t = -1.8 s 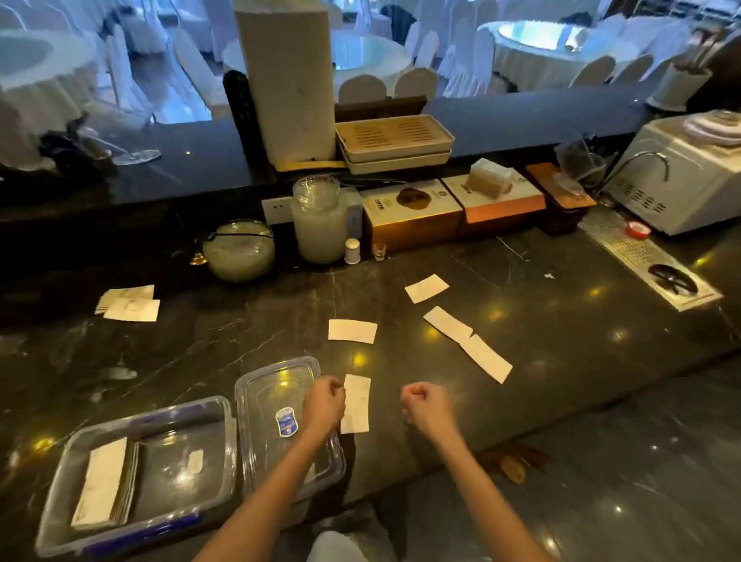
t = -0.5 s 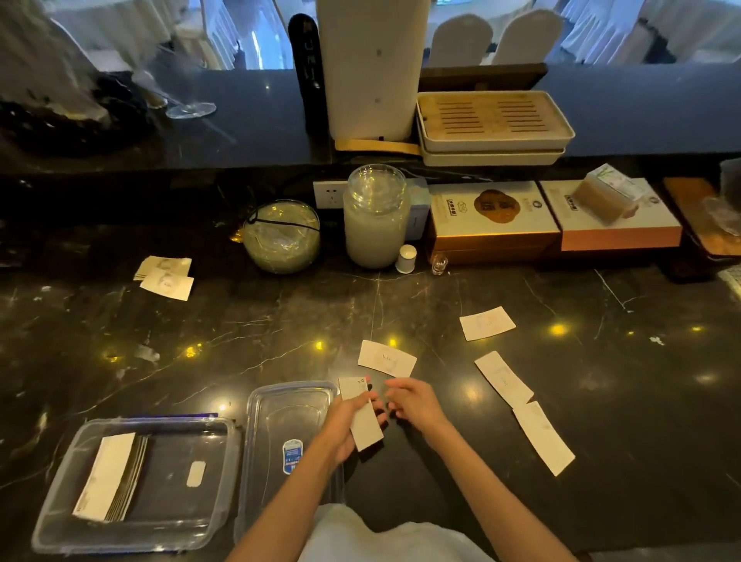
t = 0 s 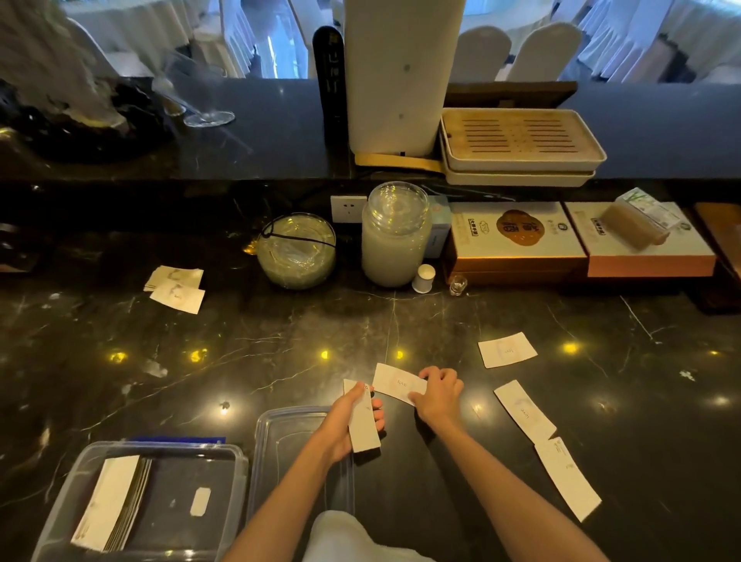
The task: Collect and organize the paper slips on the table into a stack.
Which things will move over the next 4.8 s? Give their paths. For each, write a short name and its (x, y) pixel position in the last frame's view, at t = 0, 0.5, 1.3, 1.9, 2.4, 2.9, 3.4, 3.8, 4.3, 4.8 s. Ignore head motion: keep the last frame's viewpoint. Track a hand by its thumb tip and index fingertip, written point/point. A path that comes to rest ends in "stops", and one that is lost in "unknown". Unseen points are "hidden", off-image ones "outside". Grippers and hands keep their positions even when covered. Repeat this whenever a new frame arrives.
stack of paper slips: (361, 416) (367, 409) (417, 398) (409, 383) (410, 397) (384, 392) (451, 404) (468, 410) (456, 406) (467, 412)
white paper slip: (507, 350) (507, 350) (507, 350) (504, 354) (445, 355) (438, 357) (457, 390) hidden hidden hidden
white paper slip: (524, 411) (524, 411) (524, 411) (524, 411) (524, 411) (524, 411) (524, 411) (517, 403) (506, 402) hidden
left hand: (368, 385)/(376, 398) (365, 366)/(397, 388) (440, 376)/(446, 386) (427, 358)/(431, 367) (427, 374)/(430, 385) (399, 365)/(402, 377) (439, 357)/(474, 379) (489, 399)/(488, 393) (471, 372)/(462, 370) (480, 386)/(478, 376)
right hand: (411, 391)/(421, 375) (422, 364)/(418, 352) (441, 349)/(430, 331) (511, 349)/(512, 342) (450, 355)/(469, 362) (440, 368)/(461, 361) (466, 400)/(463, 376) (531, 396)/(525, 396) (526, 407)/(535, 400) (475, 414)/(483, 417)

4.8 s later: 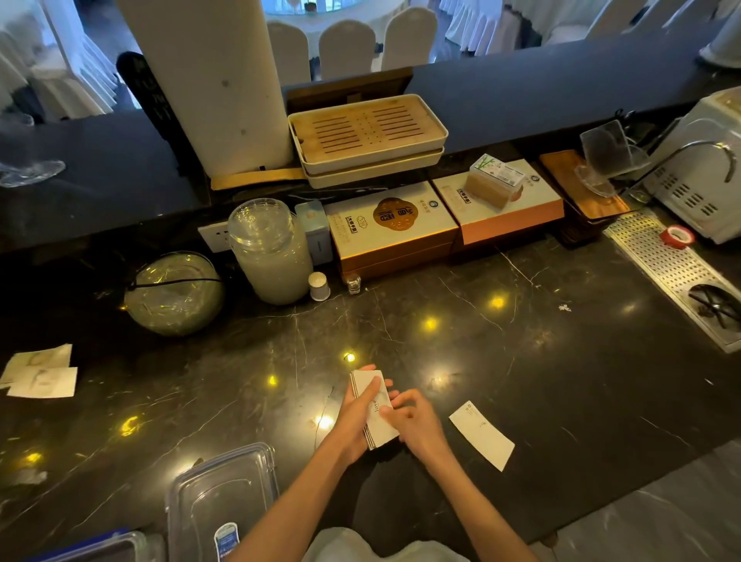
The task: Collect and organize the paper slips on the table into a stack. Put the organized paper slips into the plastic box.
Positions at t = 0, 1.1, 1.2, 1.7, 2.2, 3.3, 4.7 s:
stack of paper slips: (375, 408) (358, 429) (356, 432) (347, 443) (348, 457) (385, 482) (163, 504)
white paper slip: (482, 435) (442, 443) (436, 440) (380, 442) hidden hidden hidden
left hand: (381, 380)/(380, 369) (356, 392)/(359, 395) (351, 394)/(353, 397) (342, 402)/(357, 406) (354, 429)/(350, 412) (363, 492)/(357, 454) (125, 505)/(136, 470)
right hand: (381, 408)/(390, 408) (441, 426)/(463, 426) (424, 438)/(455, 426) (380, 421)/(382, 413) (351, 437)/(349, 424) (409, 490)/(398, 460) (179, 536)/(182, 500)

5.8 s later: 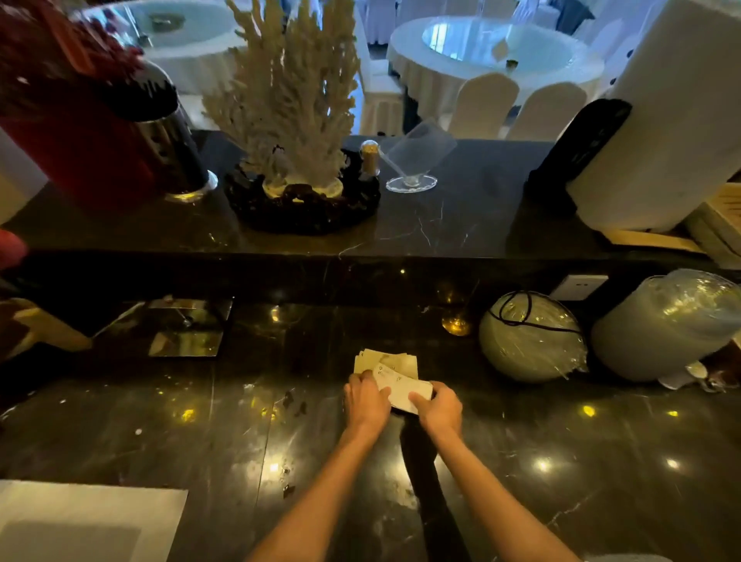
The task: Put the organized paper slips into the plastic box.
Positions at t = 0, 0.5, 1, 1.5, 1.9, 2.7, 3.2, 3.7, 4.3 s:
stack of paper slips: (402, 390) (392, 380) (386, 367) (397, 367) (400, 372) (395, 376) (392, 371) (390, 362) (393, 368)
left hand: (386, 387)/(374, 375) (378, 380)/(360, 364) (375, 369)/(338, 350) (384, 382)/(380, 356) (376, 367)/(386, 361) (371, 362)/(379, 350) (368, 347)/(379, 336) (371, 341)/(383, 336) (371, 346)/(383, 349)
right hand: (413, 394)/(423, 387) (406, 383)/(420, 366) (397, 366)/(412, 349) (408, 378)/(419, 353) (404, 372)/(421, 358) (415, 360)/(411, 341) (413, 354)/(416, 335) (408, 349)/(398, 348) (414, 354)/(403, 355)

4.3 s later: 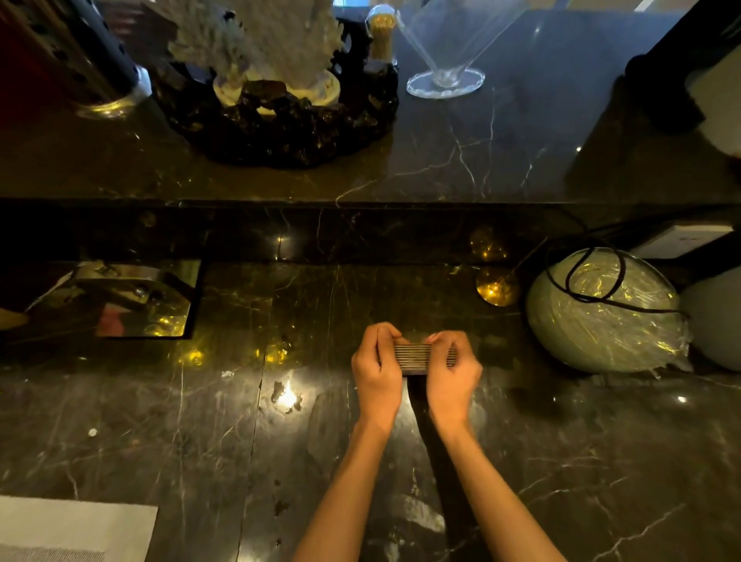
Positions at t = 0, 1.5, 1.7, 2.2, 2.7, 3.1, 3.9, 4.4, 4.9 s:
stack of paper slips: (415, 357) outside outside outside outside outside outside outside outside
left hand: (385, 328)/(401, 333) outside outside outside outside outside outside outside outside
right hand: (442, 336)/(427, 340) outside outside outside outside outside outside outside outside

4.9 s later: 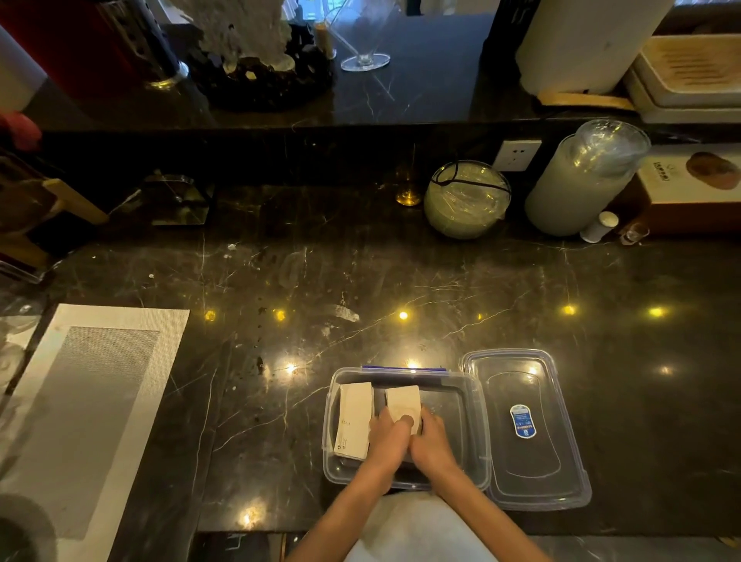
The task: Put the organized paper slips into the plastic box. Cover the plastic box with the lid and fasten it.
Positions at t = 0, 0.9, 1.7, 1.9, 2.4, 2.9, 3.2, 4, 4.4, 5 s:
stack of paper slips: (403, 415) (403, 414) (406, 419) (388, 329) stops
clear plastic box with blue clips: (406, 429) (406, 429) (406, 429) (406, 429) (406, 429) (392, 344) (387, 328) stops
clear plastic lid with blue sticker: (524, 428) (524, 428) (524, 428) (524, 428) (524, 428) (524, 428) (524, 428) (523, 430) (528, 426) (516, 359)
left hand: (408, 416)/(406, 410) (408, 416)/(404, 406) (406, 424)/(406, 402) (394, 413)/(400, 400) (330, 406)/(320, 393) (328, 320)/(337, 321) (339, 321)/(331, 304) (524, 371)/(510, 351) (518, 364)/(508, 350) (493, 306)/(481, 294)
right hand: (398, 417)/(398, 408) (392, 417)/(395, 410) (406, 425)/(407, 405) (422, 427)/(415, 403) (490, 421)/(496, 405) (459, 321)/(452, 321) (449, 310)/(448, 308) (561, 499)/(574, 518) (554, 490)/(559, 481) (554, 407)/(567, 401)

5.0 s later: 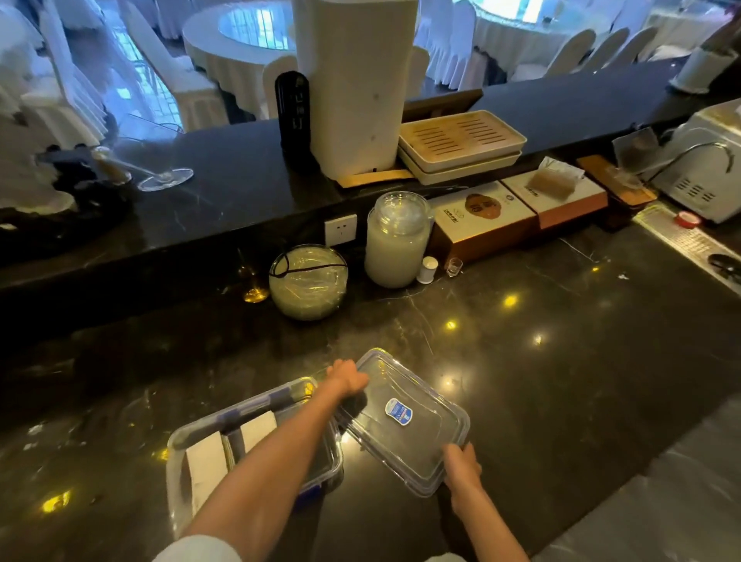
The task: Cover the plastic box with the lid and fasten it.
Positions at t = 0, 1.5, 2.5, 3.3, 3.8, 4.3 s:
clear plastic box with blue clips: (252, 458) (252, 458) (269, 460) (288, 445) stops
clear plastic lid with blue sticker: (401, 419) (257, 448) (272, 448) (289, 436) stops
left hand: (361, 380)/(350, 368) (183, 470)/(168, 459) (254, 524)/(207, 514) (257, 452)/(245, 451) (249, 448)/(243, 437) (247, 450)/(240, 437)
right hand: (444, 457)/(454, 441) (314, 420)/(314, 393) (283, 368)/(267, 357) (299, 430)/(341, 382) (297, 428)/(339, 387) (316, 432)/(345, 405)

